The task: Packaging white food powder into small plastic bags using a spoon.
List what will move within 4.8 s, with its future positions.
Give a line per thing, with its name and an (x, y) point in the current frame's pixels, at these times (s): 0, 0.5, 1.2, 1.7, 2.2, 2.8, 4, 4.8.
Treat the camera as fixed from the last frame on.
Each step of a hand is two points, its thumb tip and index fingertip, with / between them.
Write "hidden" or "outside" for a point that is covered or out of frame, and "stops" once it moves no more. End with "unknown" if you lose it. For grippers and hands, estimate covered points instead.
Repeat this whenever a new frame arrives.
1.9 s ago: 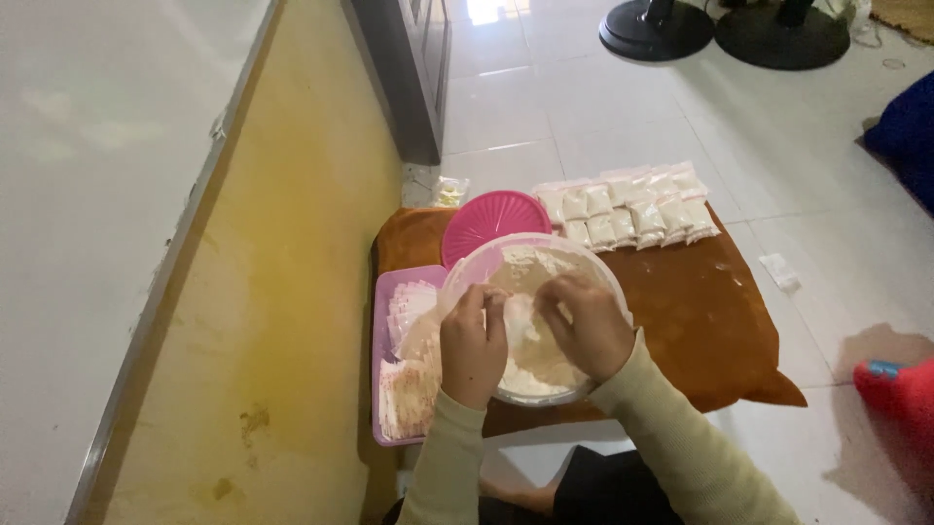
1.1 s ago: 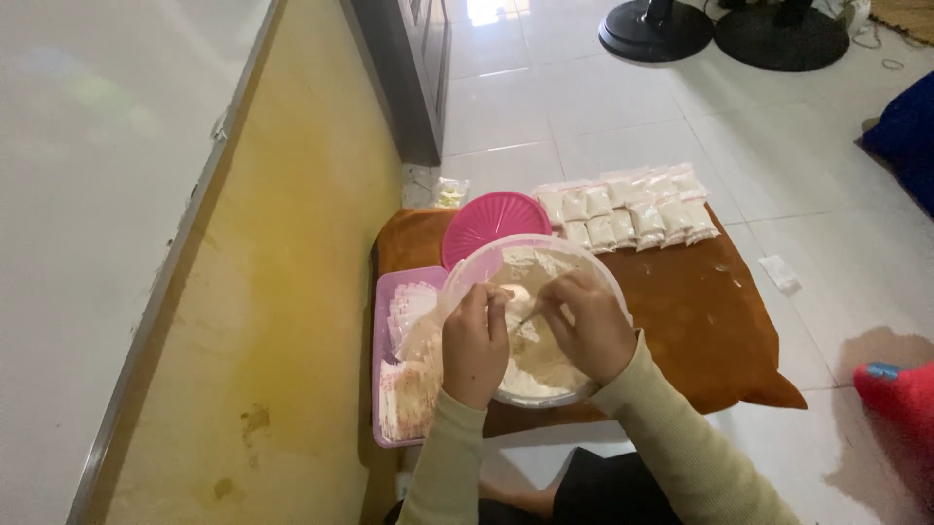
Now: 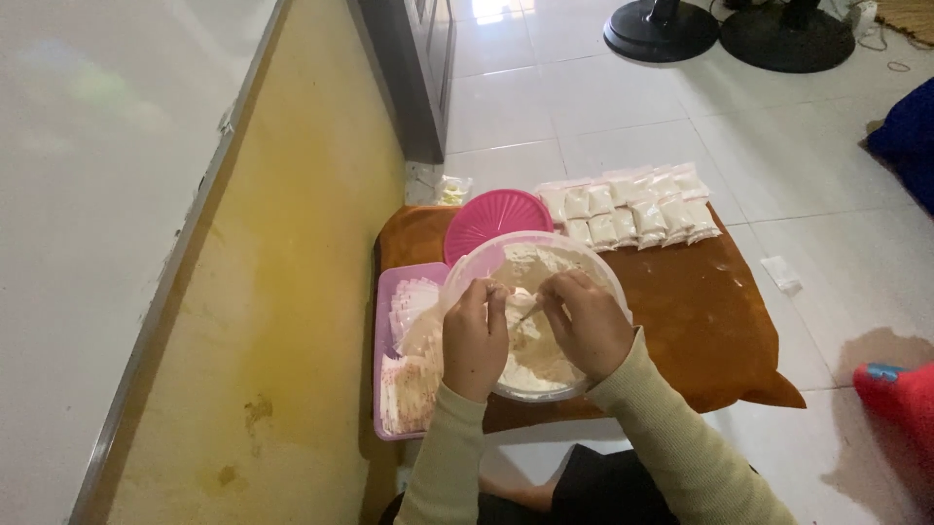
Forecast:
small zip bag filled with white powder: (520, 303) (516, 313) (518, 318) (520, 317) stops
left hand: (499, 288)/(504, 298) (497, 290)/(500, 299) (502, 292)/(506, 301) (506, 295)/(509, 303) (507, 298)/(510, 305) (511, 301)/(512, 309) (519, 307)/(518, 316) (525, 320)/(519, 307)
right hand: (546, 301)/(544, 298) (544, 299)/(540, 299) (537, 308)/(537, 296) (537, 314)/(541, 300) (534, 318)/(536, 301) stops

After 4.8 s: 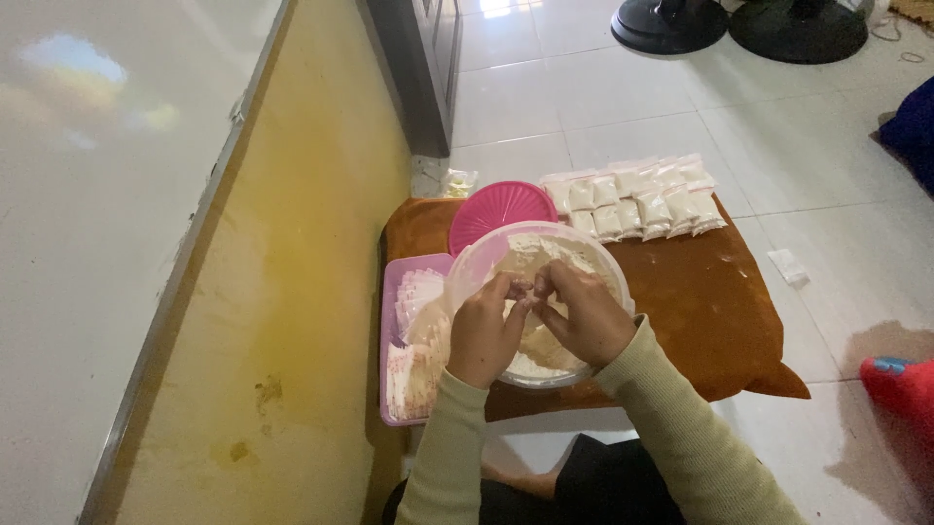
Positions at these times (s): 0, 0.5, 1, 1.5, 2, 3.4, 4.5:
left hand: (529, 304)/(524, 291) (525, 306)/(517, 290) (511, 289)/(495, 296) (510, 290)/(497, 291) (532, 306)/(516, 299) (529, 301)/(514, 292) (529, 295)/(514, 292)
right hand: (542, 307)/(543, 294) (537, 304)/(545, 293) (544, 297)/(553, 289) (551, 296)/(557, 287) (544, 306)/(548, 294) (545, 298)/(550, 288) (554, 286)/(565, 290)

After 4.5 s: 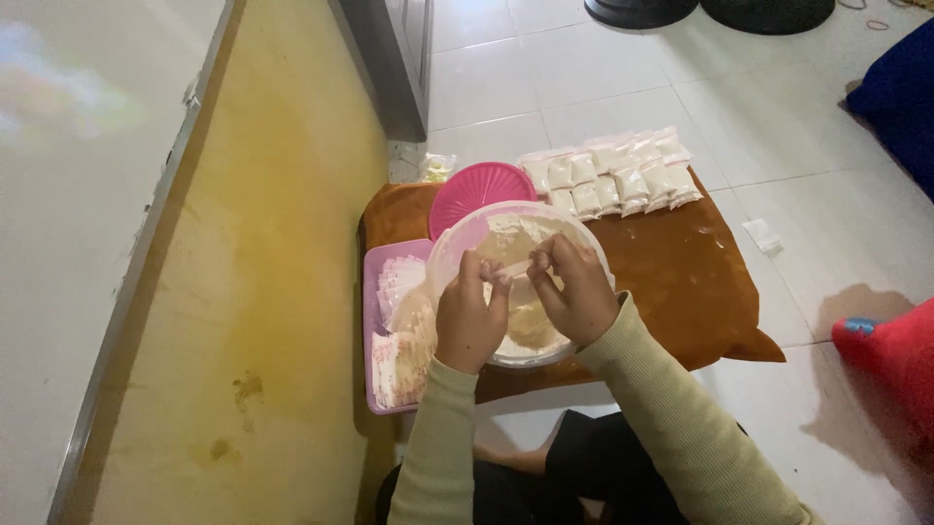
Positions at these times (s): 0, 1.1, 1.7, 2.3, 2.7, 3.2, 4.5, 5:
small zip bag filled with white powder: (514, 281) (511, 290) (510, 287) (506, 283) (509, 283) (504, 282) (649, 238) (615, 179)
left hand: (507, 279)/(492, 277) (507, 290)/(495, 288) (498, 276)/(493, 286) (484, 271)/(477, 292) (492, 277)/(482, 285) (490, 273)/(473, 289) (489, 269)/(470, 275) (489, 273)/(474, 269)
right hand: (532, 269)/(544, 272) (522, 287)/(528, 277) (525, 282)/(530, 275) (530, 273)/(539, 268) (534, 274)/(541, 273) (509, 293)/(518, 267) (646, 241)/(667, 236) (606, 184)/(619, 169)

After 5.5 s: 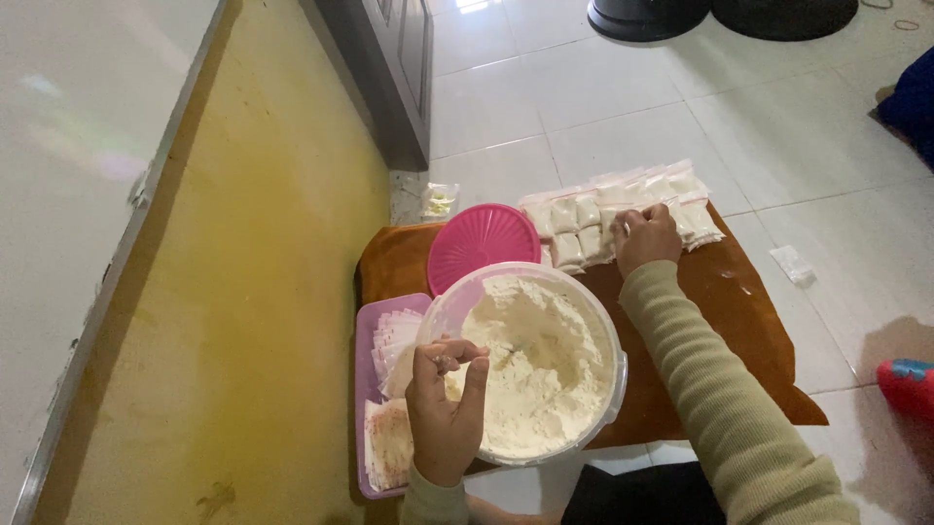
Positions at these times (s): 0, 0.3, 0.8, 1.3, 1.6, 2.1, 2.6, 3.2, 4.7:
small empty clear zip bag: hidden hidden hidden hidden hidden hidden (375, 336) (395, 344) (465, 350)
left hand: (486, 362)/(458, 370) (488, 361)/(462, 368) (488, 360)/(465, 371) (376, 399)/(360, 393) (379, 411)/(375, 396) (404, 367)/(396, 363) (366, 345)/(343, 339) (396, 346)/(359, 337) (447, 335)/(438, 327)
right hand: (618, 227)/(623, 223) (629, 213)/(630, 205) (563, 338)/(558, 317) (517, 367)/(523, 356) (515, 355)/(518, 350) (514, 365)/(520, 355) (519, 367)/(519, 352) (508, 378)/(504, 337) (507, 382)/(503, 351)

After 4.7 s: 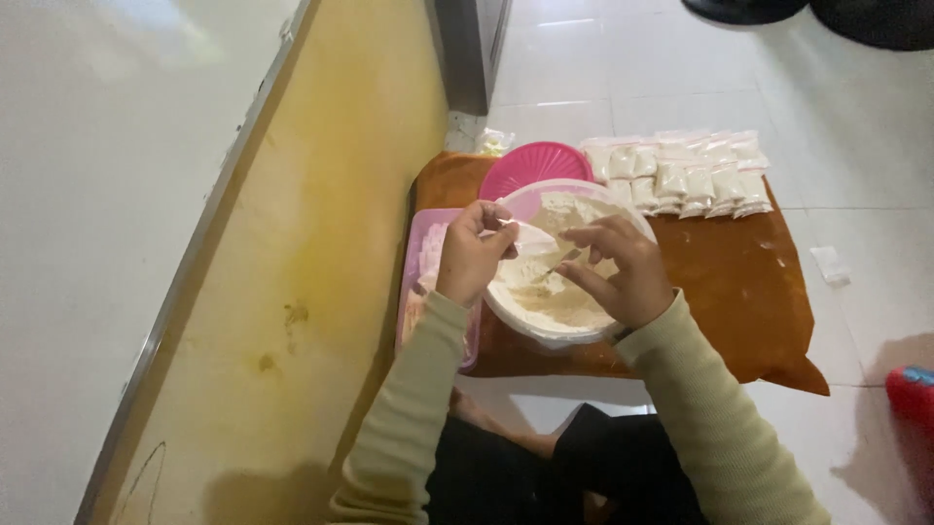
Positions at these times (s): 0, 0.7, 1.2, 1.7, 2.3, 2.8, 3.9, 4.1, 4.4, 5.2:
small empty clear zip bag: (525, 241) (552, 255) (563, 257) (562, 258) (565, 268) (563, 258) stops
left hand: (512, 225)/(506, 217) (545, 228)/(527, 215) (549, 234)/(543, 241) (550, 237)/(546, 246) (554, 240)/(550, 256) (559, 240)/(552, 252) (587, 275)/(557, 223) (584, 264)/(558, 242) (584, 270)/(556, 258) (574, 276)/(557, 258)
right hand: (561, 264)/(564, 235) (580, 241)/(582, 239) (585, 238)/(585, 222) (581, 249)/(581, 225) (585, 249)/(573, 241) (563, 267)/(575, 263) (581, 242)/(585, 271) (574, 253)/(575, 274) (570, 261)/(572, 265) (563, 277)/(579, 277)

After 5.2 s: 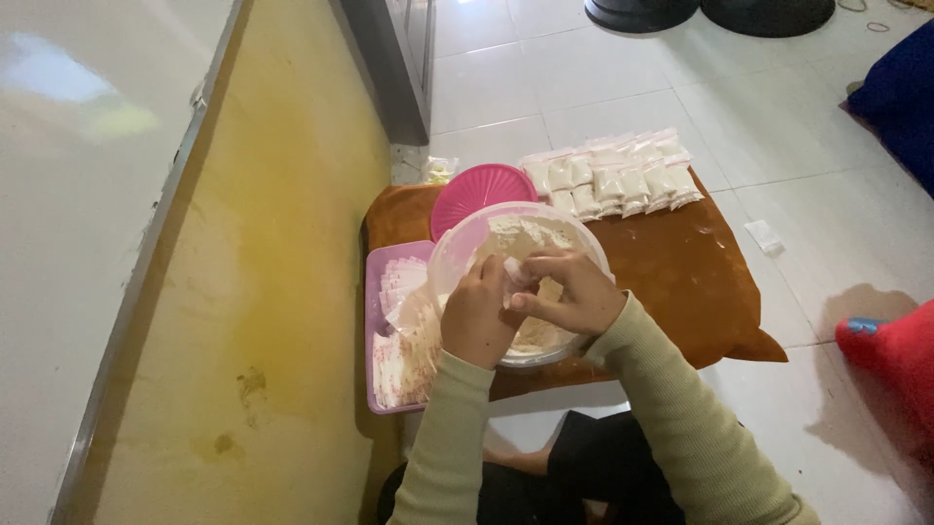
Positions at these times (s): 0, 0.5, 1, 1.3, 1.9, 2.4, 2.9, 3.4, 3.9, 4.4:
small empty clear zip bag: (514, 280) (514, 279) (516, 279) (515, 280) (514, 278) (513, 279) (469, 274) (461, 274) stops
metal spoon: hidden hidden hidden hidden hidden hidden (511, 287) (507, 282) (498, 276) (488, 269)
left hand: (524, 295)/(505, 279) (521, 295)/(505, 277) (531, 295)/(510, 276) (530, 297)/(507, 275) (524, 299)/(505, 281) (530, 288)/(506, 282) (506, 263)/(476, 265) (491, 267)/(476, 275) stops
right hand: (511, 300)/(528, 297) (511, 300)/(525, 295) (511, 299)/(534, 293) (511, 300)/(535, 297) (512, 303)/(522, 295) (512, 294)/(524, 289) (530, 244)/(529, 234) (518, 277)/(509, 270) (494, 285)/(495, 289) (502, 268)/(499, 264)

